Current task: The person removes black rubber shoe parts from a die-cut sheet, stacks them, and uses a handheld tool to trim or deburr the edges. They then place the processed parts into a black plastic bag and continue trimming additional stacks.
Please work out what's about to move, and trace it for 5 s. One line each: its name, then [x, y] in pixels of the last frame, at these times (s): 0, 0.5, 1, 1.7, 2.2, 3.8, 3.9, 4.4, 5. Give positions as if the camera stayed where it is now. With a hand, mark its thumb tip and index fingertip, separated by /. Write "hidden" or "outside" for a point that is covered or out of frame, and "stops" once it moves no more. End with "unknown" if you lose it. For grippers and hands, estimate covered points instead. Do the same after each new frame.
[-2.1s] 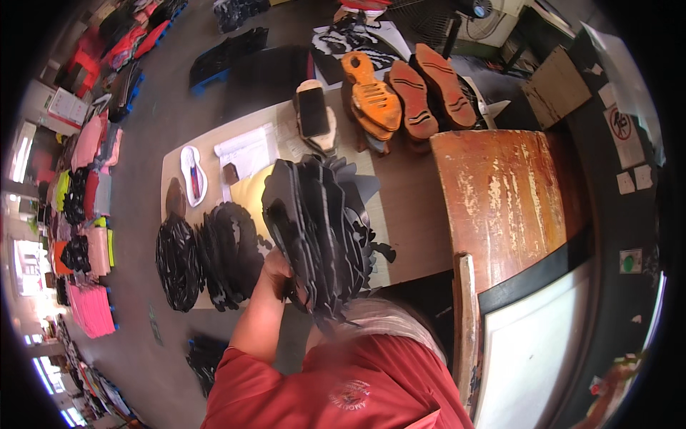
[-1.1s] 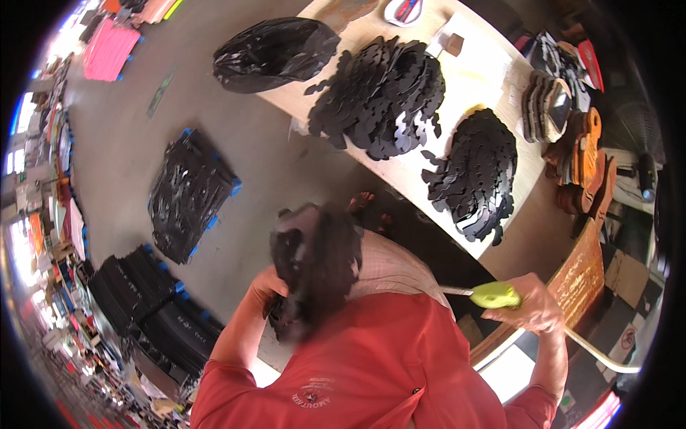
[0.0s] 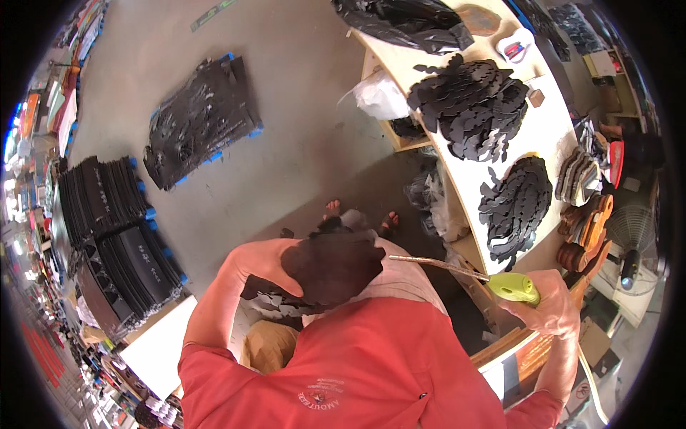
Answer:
stack of black die-cut shoe parts: [327, 268] [323, 292] [274, 218] [241, 220] [223, 233] [257, 256] [260, 253] [239, 243] [335, 326]
green air gun with metal nozzle: [512, 287] [460, 318] [445, 318] [430, 327] [436, 322] [458, 307] [439, 322] [444, 321] [495, 281]
left hand: [299, 298]/[323, 261] [295, 318]/[320, 288] [253, 253]/[265, 210] [238, 223]/[256, 188] [213, 249]/[239, 205] [228, 253]/[264, 233] [217, 243]/[252, 219] [211, 236]/[240, 206] [286, 350]/[316, 335]
right hand: [499, 310]/[496, 291] [463, 325]/[474, 311] [436, 335]/[444, 332] [433, 331]/[443, 325] [440, 327]/[448, 319] [449, 327]/[454, 314] [448, 332]/[453, 323] [444, 328]/[451, 321] [498, 313]/[492, 286]

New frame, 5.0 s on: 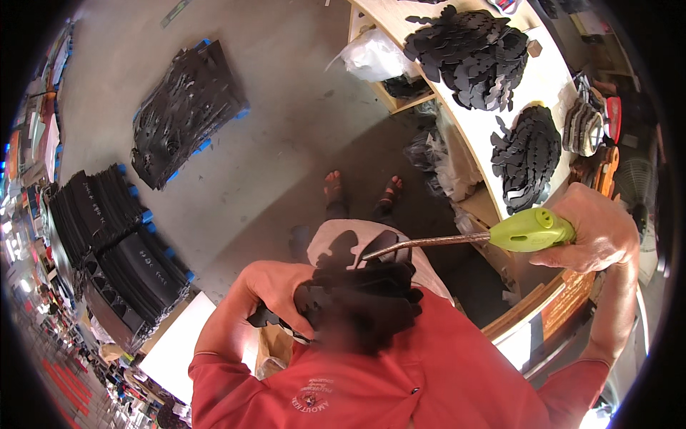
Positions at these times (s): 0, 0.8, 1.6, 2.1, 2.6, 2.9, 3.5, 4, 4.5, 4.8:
stack of black die-cut shoe parts: [359, 302] [293, 228] [238, 227] [257, 211] [291, 199] [324, 188] [341, 166] [348, 154] [344, 143] [358, 112]
green air gun with metal nozzle: [531, 231] [489, 266] [455, 285] [529, 271] stops
single black die-cut shoe part: hidden hidden hidden [356, 242] [428, 229] [428, 196] hidden hidden hidden hidden
left hand: [308, 339]/[338, 315] [260, 245]/[286, 207] [220, 210]/[244, 176] [250, 212]/[274, 210] [260, 210]/[288, 160] [294, 210]/[310, 170] [318, 216]/[335, 161] [340, 184]/[352, 143] [352, 157]/[350, 124] [371, 132]/[363, 108]
right hand: [540, 266]/[529, 237] [492, 277]/[496, 264] [460, 302]/[468, 290] [379, 257]/[365, 234] [429, 246]/[435, 224] [415, 211]/[414, 202] [405, 131]/[382, 150] [409, 106]/[397, 132] [353, 204]/[369, 148] [363, 170]/[368, 132]

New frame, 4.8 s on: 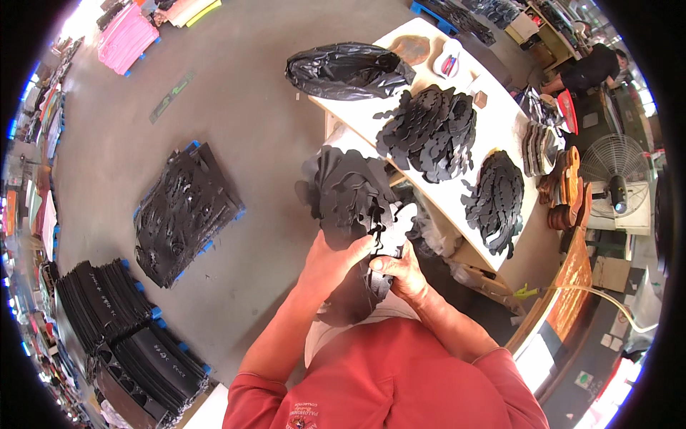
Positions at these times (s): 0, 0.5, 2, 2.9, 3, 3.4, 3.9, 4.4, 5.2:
stack of black die-cut shoe parts: [356, 223] [368, 134] [354, 97] [376, 77] [378, 74] [374, 86] [370, 87] [379, 88] [385, 86]
black plastic bag: [348, 71] [348, 71] [348, 71] [380, 87] [379, 88] [368, 85] [366, 78] [371, 96] [382, 75]
left hand: [368, 238]/[358, 217] [381, 138]/[366, 132] [321, 58]/[313, 46] [320, 117]/[316, 116] [317, 126]/[316, 123] [308, 107]/[313, 103] [311, 107]/[314, 100] [343, 86]/[331, 88] [374, 48]/[371, 49]
right hand: [368, 266]/[365, 235] [381, 181]/[367, 157] [364, 122]/[352, 119] [389, 89]/[383, 90] [391, 84]/[387, 85] [381, 88]/[384, 91] [373, 90]/[381, 92] [370, 95]/[382, 97] [373, 93]/[385, 101]

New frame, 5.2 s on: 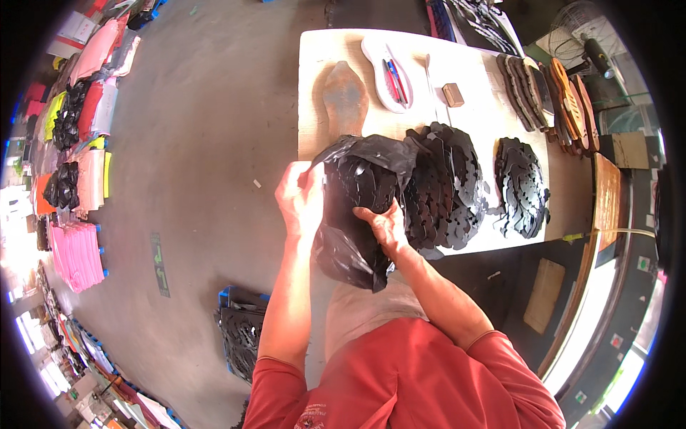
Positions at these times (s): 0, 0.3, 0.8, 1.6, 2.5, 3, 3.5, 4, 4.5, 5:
stack of black die-cut shoe parts: [362, 193] [365, 186] [346, 212] [344, 218] stops
stack of black die-cut shoe parts: [521, 187] [521, 187] [521, 187] [521, 187] [519, 184] [514, 184] [515, 195] [518, 194] [531, 189] [566, 183]
black plastic bag: [360, 206] [367, 207] [336, 209] stops
left hand: [317, 167]/[313, 170] [332, 160]/[326, 154] [371, 216]/[355, 185] [410, 244]/[412, 225] [491, 178]/[472, 163] [505, 189]/[495, 172] [507, 205]/[502, 186] [511, 206]/[506, 190] [531, 205]/[516, 176] [556, 219]/[545, 184]
right hand: [357, 212]/[369, 193] [348, 209]/[366, 188] [388, 213]/[403, 194] [473, 222]/[475, 215] [514, 186]/[525, 166] [518, 198]/[525, 171] [525, 208]/[524, 187] [527, 207]/[527, 188] [539, 207]/[531, 189] [575, 200]/[569, 182]

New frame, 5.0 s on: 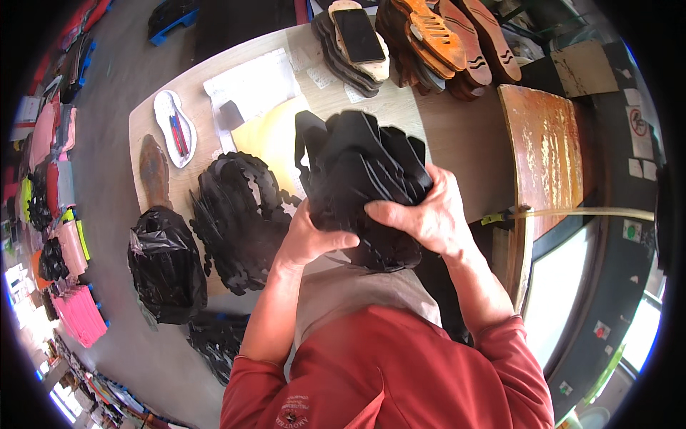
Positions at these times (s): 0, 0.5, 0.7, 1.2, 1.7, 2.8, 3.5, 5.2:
stack of black die-cut shoe parts: [362, 180] [315, 187] [305, 198] [303, 221] [308, 259] [256, 241] [283, 255] [257, 328]
green air gun with metal nozzle: [493, 219] [493, 219] [493, 219] [493, 219] [493, 219] [493, 219] [493, 219] [430, 328]
left hand: [355, 243]/[350, 184] [302, 189]/[319, 157] [294, 193]/[309, 162] [286, 201]/[312, 172] [275, 223]/[315, 198] [277, 225]/[291, 208] [264, 268]/[279, 220] [248, 332]/[244, 314]
right hand: [373, 210]/[377, 174] [309, 146]/[316, 114] [287, 150]/[298, 119] [285, 147]/[302, 123] [306, 237]/[355, 160] [298, 281]/[280, 257] [296, 283]/[314, 218] [458, 317]/[447, 308]

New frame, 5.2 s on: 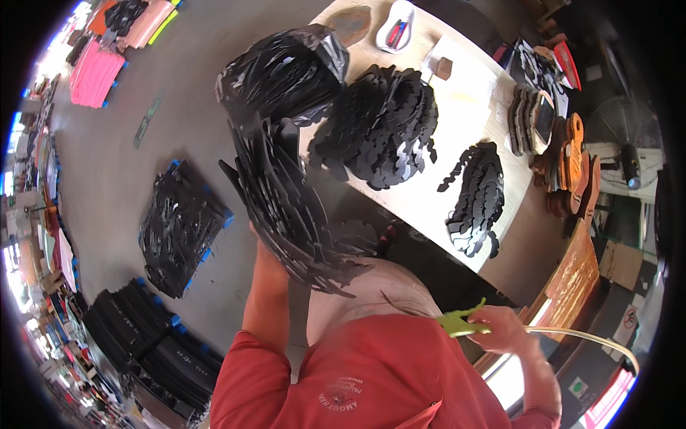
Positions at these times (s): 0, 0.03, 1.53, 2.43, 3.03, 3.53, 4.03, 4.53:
stack of black die-cut shoe parts: [287, 209] [287, 211] [331, 311] [257, 242] [259, 221] [286, 222] [323, 275] [345, 308]
green air gun with metal nozzle: [459, 323] [453, 317] [485, 277] [443, 308] [430, 313] [475, 257] [489, 244] [461, 243]
left hand: [269, 206]/[280, 190] [267, 208]/[278, 192] [304, 333]/[340, 265] [245, 255]/[259, 221] [234, 221]/[253, 204] [262, 244]/[267, 211] [297, 301]/[316, 253] [322, 330]/[357, 252]
right hand: [473, 334]/[471, 320] [472, 330]/[469, 316] [481, 283]/[479, 268] [445, 311]/[454, 307] [438, 312]/[448, 310] [463, 272]/[463, 266] [488, 261]/[481, 248] [475, 256]/[488, 249]

